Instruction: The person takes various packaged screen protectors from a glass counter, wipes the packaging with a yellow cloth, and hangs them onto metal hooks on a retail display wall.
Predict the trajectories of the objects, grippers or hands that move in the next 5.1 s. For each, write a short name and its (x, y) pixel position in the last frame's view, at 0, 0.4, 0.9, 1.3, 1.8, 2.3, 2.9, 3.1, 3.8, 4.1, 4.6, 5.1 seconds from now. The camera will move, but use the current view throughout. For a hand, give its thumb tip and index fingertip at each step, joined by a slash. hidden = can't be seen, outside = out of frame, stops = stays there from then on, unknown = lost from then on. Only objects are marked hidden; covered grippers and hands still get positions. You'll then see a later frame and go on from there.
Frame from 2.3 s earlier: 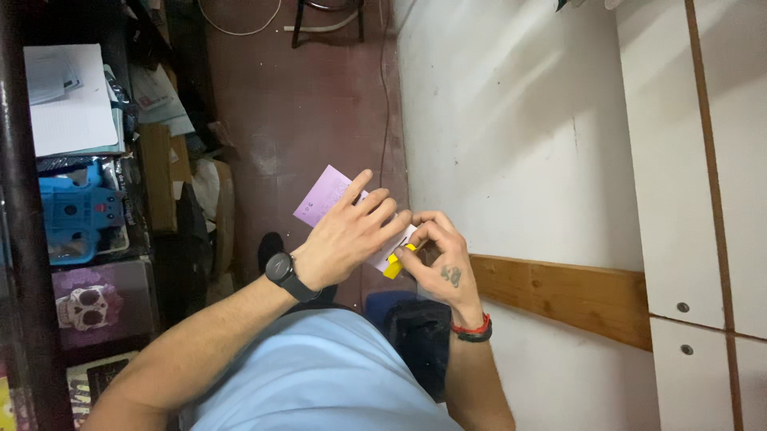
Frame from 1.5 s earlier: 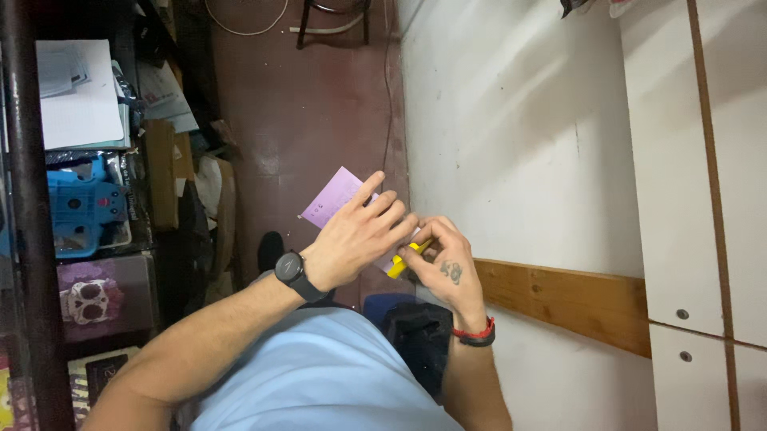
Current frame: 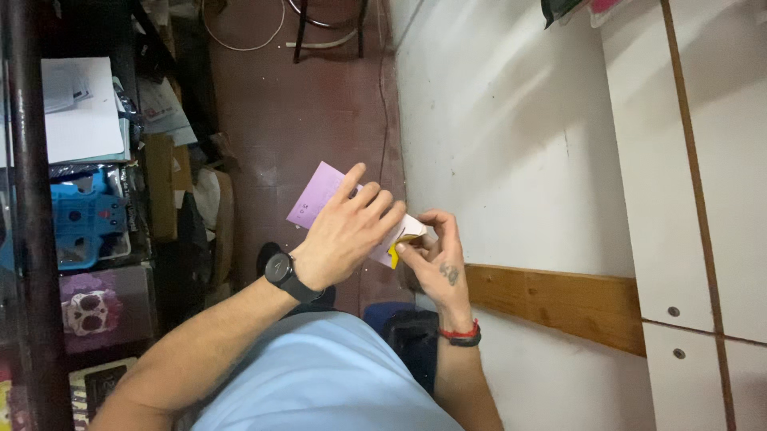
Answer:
purple 9H screen protector package: (356, 215) (352, 218) (358, 221) (359, 214) (361, 214) (365, 215) (359, 210) (361, 212) (362, 219) (416, 218) (460, 208) (474, 191)
left hand: (376, 236)/(398, 207) (364, 240)/(397, 216) (368, 239)/(404, 218) (369, 235)/(406, 212) (367, 242)/(408, 211) (372, 259)/(408, 211) (362, 241)/(400, 205) (369, 238)/(403, 207) (384, 225)/(414, 190) (398, 233)/(417, 218) (444, 204)/(426, 206) (466, 182)/(480, 190)
right hand: (398, 245)/(421, 219) (396, 256)/(403, 247) (400, 254)/(412, 258) (403, 255)/(413, 254) (405, 247)/(417, 246) (401, 244)/(418, 223) (411, 237)/(412, 221) (412, 234)/(406, 227) (394, 245)/(420, 194) (456, 227)/(461, 199) (505, 205)/(502, 235) (538, 194)/(520, 220)

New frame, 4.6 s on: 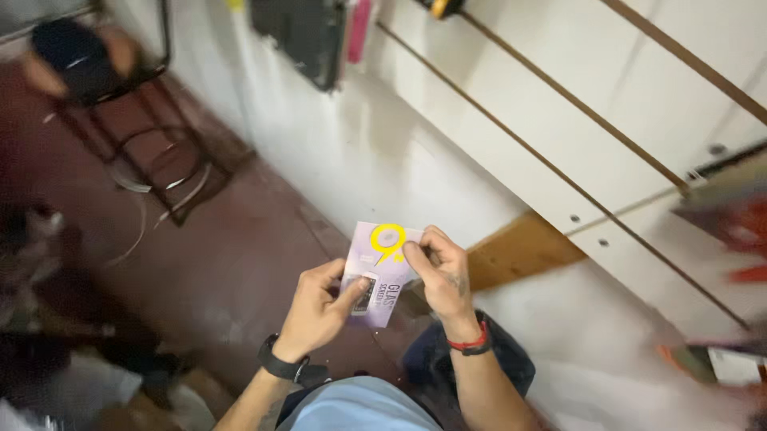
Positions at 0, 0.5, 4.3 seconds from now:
left hand: (368, 280)/(357, 292) (366, 258)/(382, 250) unknown
right hand: (408, 244)/(425, 267) (419, 228)/(423, 255) (297, 321)/(271, 324)

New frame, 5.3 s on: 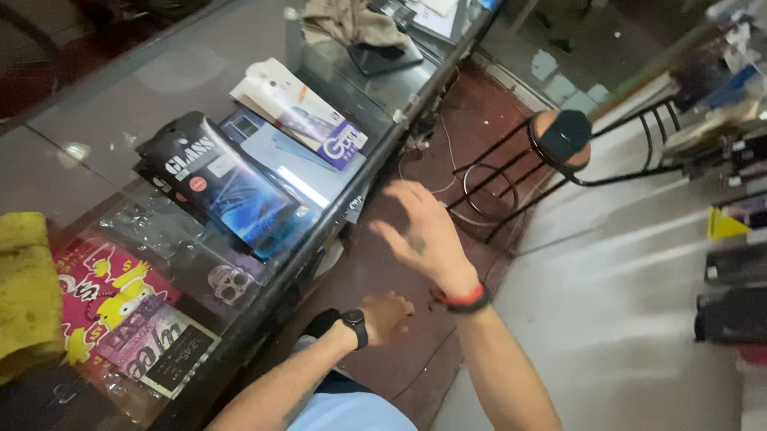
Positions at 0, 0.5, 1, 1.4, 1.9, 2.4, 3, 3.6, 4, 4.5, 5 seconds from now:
white and purple MACA screen protector package: (304, 113) (297, 110) (395, 126) (444, 273) (464, 326) (474, 360) (477, 363) (467, 359) (474, 358) (484, 332) (481, 333)
left hand: (409, 326)/(402, 320) (374, 284)/(377, 272) (389, 238)/(405, 245) (443, 271)/(456, 264) (467, 341)/(468, 324) (455, 362)/(459, 368) (481, 359)/(477, 365) (454, 372)/(467, 369) (466, 382)/(476, 364) (461, 361)/(489, 307) (452, 362)/(492, 318)
right hand: (375, 228)/(381, 194) (314, 166)/(332, 135) (397, 196)/(404, 161) (465, 309)/(439, 293) (490, 348)/(495, 336) (493, 361)/(496, 350) (489, 355)/(494, 351) (492, 347)/(501, 336) (510, 345)/(510, 337) (520, 347)/(533, 342) (503, 353)/(498, 352)

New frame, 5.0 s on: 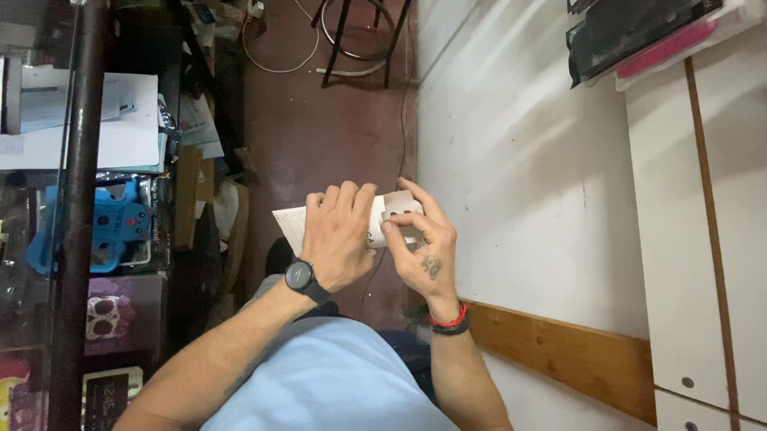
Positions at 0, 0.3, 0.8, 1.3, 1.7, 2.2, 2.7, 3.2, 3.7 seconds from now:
white and purple MACA screen protector package: (348, 224) (346, 227) (343, 227) (337, 225) (339, 227) (337, 229) (337, 234) stops
left hand: (362, 249)/(371, 189) (364, 251)/(374, 194) (361, 251)/(373, 198) (356, 248)/(372, 197) (360, 247)/(377, 196) (357, 246)/(377, 200) (362, 253)/(371, 198) (360, 254)/(372, 201) (361, 257)/(371, 172)
right hand: (388, 222)/(384, 223) (390, 222)/(387, 223) (389, 226)/(392, 224) (394, 238)/(394, 229) (386, 235)/(394, 225) (384, 230)/(395, 225) (385, 228)/(397, 216) (384, 229)/(395, 223) (394, 229)/(392, 220)

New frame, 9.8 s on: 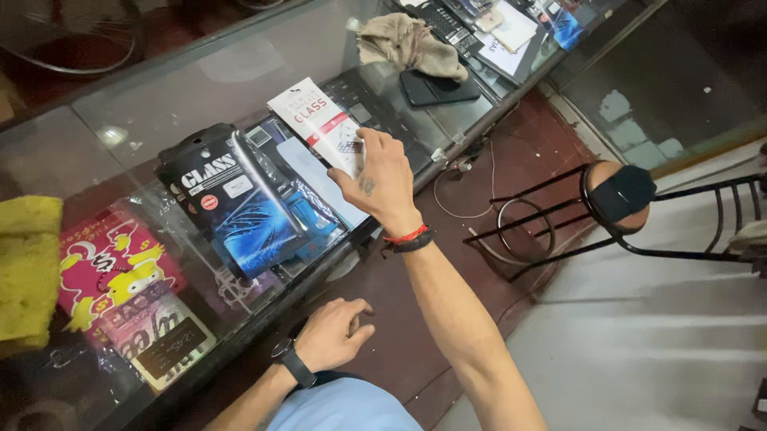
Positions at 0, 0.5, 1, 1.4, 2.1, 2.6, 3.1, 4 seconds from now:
white and red screen protector package: (321, 128) (434, 272) (396, 344) (339, 361) (306, 356) (358, 385) (408, 291) (401, 285)
yellow cloth: (26, 273) (26, 273) (26, 273) (26, 273) (38, 328) (388, 337) (391, 383) (405, 360)
left hand: (370, 329)/(371, 320) (402, 311)/(403, 299) (413, 341)/(415, 325) (355, 313)/(369, 318) (293, 338)/(304, 353) (355, 313)/(393, 333) (384, 282)/(428, 300) (403, 288)/(388, 264)
right hand: (332, 173)/(359, 135) (460, 310)/(430, 280) (432, 369)/(402, 372) (322, 359)/(321, 362) (91, 325)/(35, 301) (407, 365)/(413, 325) outside/(412, 345) (420, 364)/(426, 332)

